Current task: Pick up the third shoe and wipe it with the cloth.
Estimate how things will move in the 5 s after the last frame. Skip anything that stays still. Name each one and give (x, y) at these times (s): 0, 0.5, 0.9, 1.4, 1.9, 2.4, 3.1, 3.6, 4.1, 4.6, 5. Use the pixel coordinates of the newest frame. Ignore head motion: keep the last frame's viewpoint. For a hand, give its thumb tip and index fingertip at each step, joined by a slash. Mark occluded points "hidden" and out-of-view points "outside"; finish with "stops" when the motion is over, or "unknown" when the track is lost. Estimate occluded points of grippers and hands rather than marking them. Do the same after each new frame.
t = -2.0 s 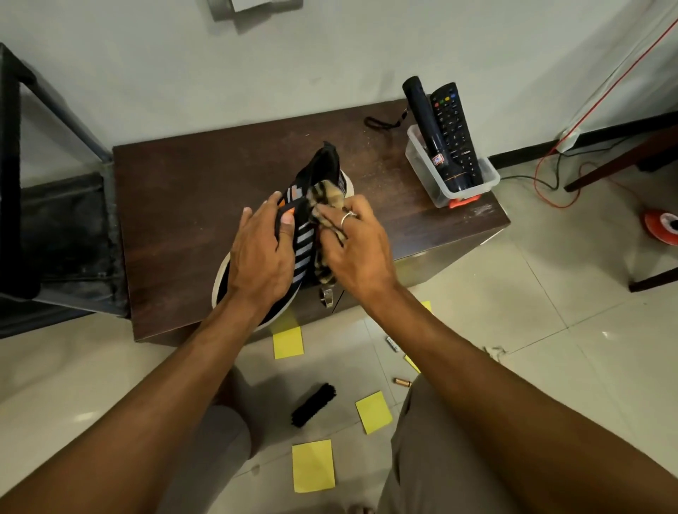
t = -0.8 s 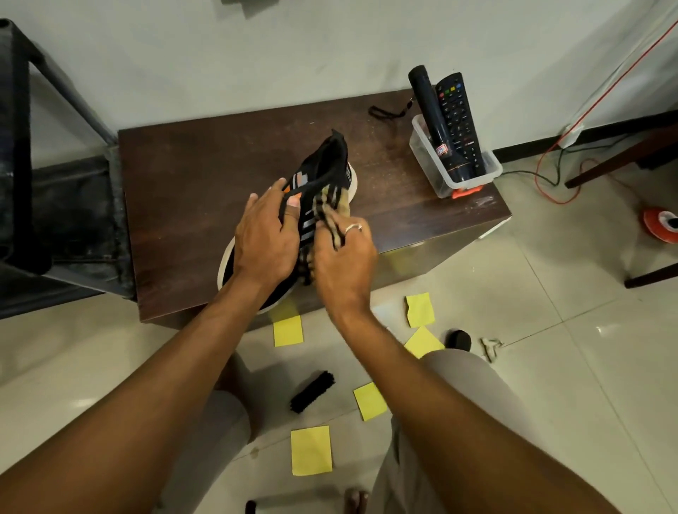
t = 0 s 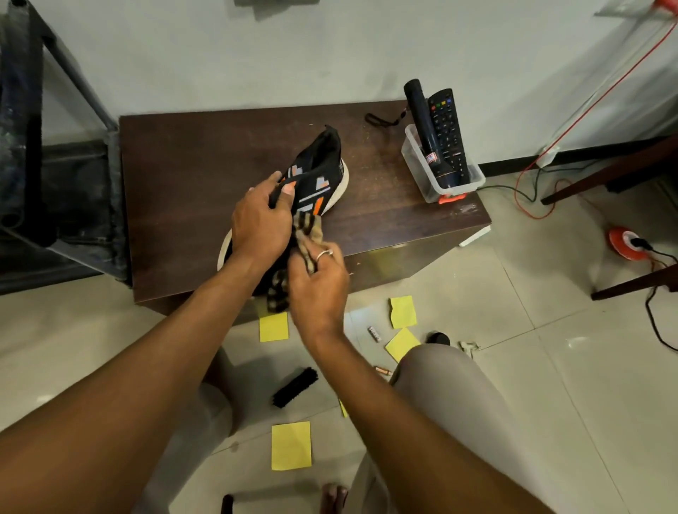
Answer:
black sneaker with orange and grey stripes: (300, 203) (296, 209) (297, 211) (297, 212) (296, 216) (297, 210) (293, 207) (295, 211) (294, 221) stops
beige and black checked cloth: (297, 249) (308, 238) (257, 308) (288, 268) (340, 238) (299, 286) (292, 274) (280, 287) (317, 200) (313, 193) (309, 220)
left hand: (287, 184)/(280, 174) (285, 184)/(284, 180) (284, 182)/(286, 183) (283, 183)/(283, 175) (285, 185)/(283, 177) (286, 185)/(281, 174) (273, 178)/(273, 201) (278, 181)/(278, 199) (286, 189)/(286, 190) (286, 195)/(293, 168) (284, 198)/(298, 171)
right hand: (298, 250)/(296, 235) (314, 239)/(311, 227) (269, 290)/(263, 283) (304, 248)/(299, 247) (349, 220)/(345, 224) (303, 260)/(309, 280) (302, 259)/(298, 268) (284, 273)/(276, 275) (324, 221)/(313, 197) (316, 211)/(308, 192) (307, 227)/(295, 208)

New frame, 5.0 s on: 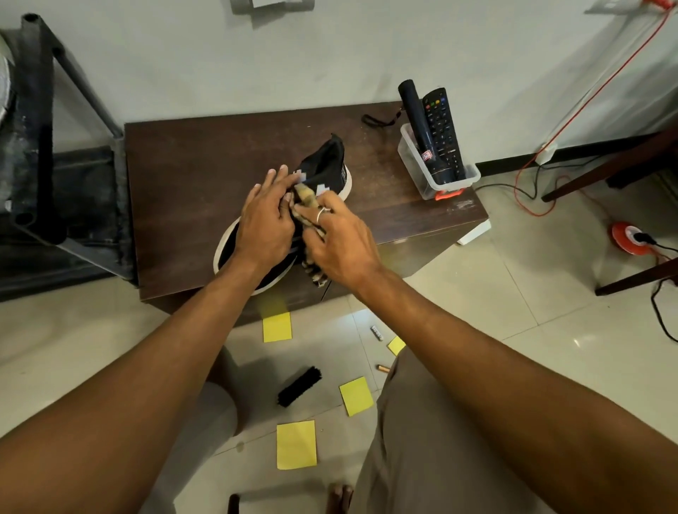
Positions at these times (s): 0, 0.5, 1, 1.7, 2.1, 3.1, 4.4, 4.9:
black sneaker with orange and grey stripes: (293, 217) (301, 216) (259, 217) (232, 220) (228, 219) (225, 213) (221, 214) (216, 216)
beige and black checked cloth: (307, 217) (330, 231) (339, 215) (330, 195) (315, 201) (318, 204) (322, 208) (310, 205)
left hand: (283, 197)/(296, 172) (301, 194)/(295, 178) (306, 206)/(305, 164) (303, 182)/(304, 159) (303, 181)/(304, 156) (299, 176)/(302, 185) (300, 174)/(311, 162) (297, 176)/(312, 164)
right hand: (305, 224)/(293, 206) (335, 223)/(327, 210) (345, 197)/(334, 193) (336, 190)/(331, 182) (324, 193)/(320, 185) (325, 193)/(316, 185) (324, 208)/(316, 200) (302, 224)/(296, 202)

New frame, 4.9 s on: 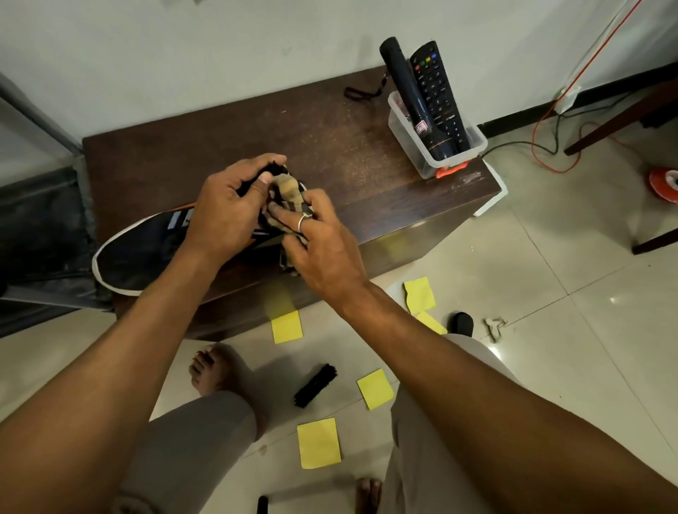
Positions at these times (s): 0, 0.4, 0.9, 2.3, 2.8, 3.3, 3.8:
black sneaker with orange and grey stripes: (182, 235) (178, 235) (186, 233) (207, 186) stops
beige and black checked cloth: (288, 207) (291, 205) (299, 228) (313, 209) (301, 247) (290, 224) (284, 224)
left hand: (268, 176)/(284, 159) (270, 176)/(284, 160) (272, 174)/(281, 160) (265, 206)/(260, 148) (277, 197)/(263, 148) (268, 199)/(265, 153) (268, 195)/(266, 153)
right hand: (282, 231)/(272, 205) (288, 230)/(279, 205) (300, 228)/(288, 216) (315, 202)/(308, 184) (305, 211)/(284, 202) (299, 200)/(285, 198) (290, 197)/(274, 188)

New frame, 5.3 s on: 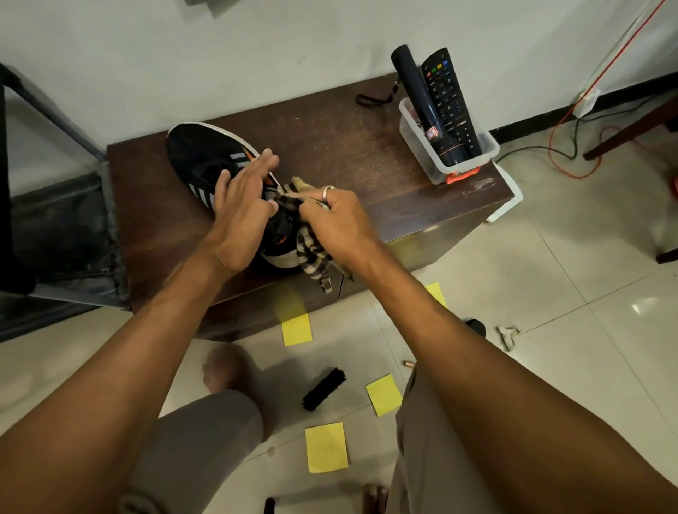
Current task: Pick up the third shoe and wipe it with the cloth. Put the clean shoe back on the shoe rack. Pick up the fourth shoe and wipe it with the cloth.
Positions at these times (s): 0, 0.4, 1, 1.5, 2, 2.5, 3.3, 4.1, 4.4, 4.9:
black sneaker with orange and grey stripes: (228, 189) (235, 185) (261, 199) (258, 196) (232, 278) hidden hidden outside stops
beige and black checked cloth: (308, 235) (298, 216) (342, 272) (348, 274) (347, 324) outside hidden outside outside hidden
left hand: (266, 208)/(276, 156) (276, 203)/(271, 147) (273, 196)/(279, 162) (312, 247)/(291, 231) (273, 360)/(258, 352) unknown
right hand: (308, 208)/(291, 200) (302, 194)/(292, 205) (347, 254)/(333, 228) (358, 255)/(360, 245) (369, 305)/(353, 294) outside unknown

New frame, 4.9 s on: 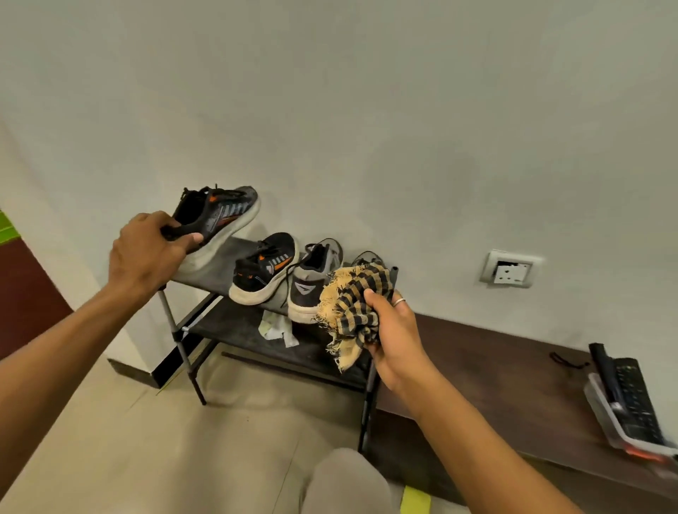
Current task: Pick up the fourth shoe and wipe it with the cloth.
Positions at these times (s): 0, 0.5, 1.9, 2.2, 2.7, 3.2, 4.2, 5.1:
beige and black checked cloth: (352, 309) (487, 327) (520, 438) (508, 423) (474, 417) (484, 398) (486, 401) (467, 423)
dusty black sneaker with orange and grey stripes: (212, 223) (365, 253) (459, 391) (441, 402) (442, 399) (446, 401) stops
left hand: (201, 234)/(180, 231) (391, 274)/(368, 259) (502, 405)/(481, 373) (486, 392)/(473, 379) (474, 381)/(470, 376) stops
right hand: (365, 291)/(362, 281) (508, 308)/(500, 298) (531, 432)/(526, 419) (517, 414)/(517, 401) (474, 422)/(469, 408) (489, 413)/(480, 399) (495, 407)/(487, 393) (471, 430)/(460, 415)

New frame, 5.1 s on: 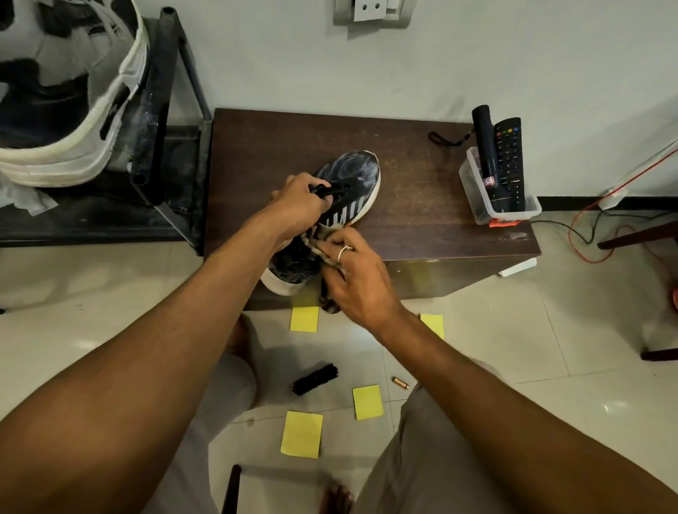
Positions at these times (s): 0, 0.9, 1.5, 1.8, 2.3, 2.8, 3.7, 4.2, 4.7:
beige and black checked cloth: (321, 254) (334, 237) (319, 223) (326, 264) (323, 231) (350, 229) (331, 225) (345, 225) (352, 243)
left hand: (328, 195)/(331, 187) (350, 187)/(324, 178) (317, 192)/(318, 176) (321, 193)/(321, 177) (317, 192)/(319, 176) (320, 194)/(321, 176) (323, 194)/(325, 177) stops
right hand: (326, 262)/(312, 247) (336, 228)/(324, 230) (329, 238)/(322, 221) (328, 263)/(330, 270) (329, 235)/(319, 226) (353, 224)/(342, 220) (345, 248)/(323, 229) (352, 228)/(335, 208) (358, 239)/(334, 222)

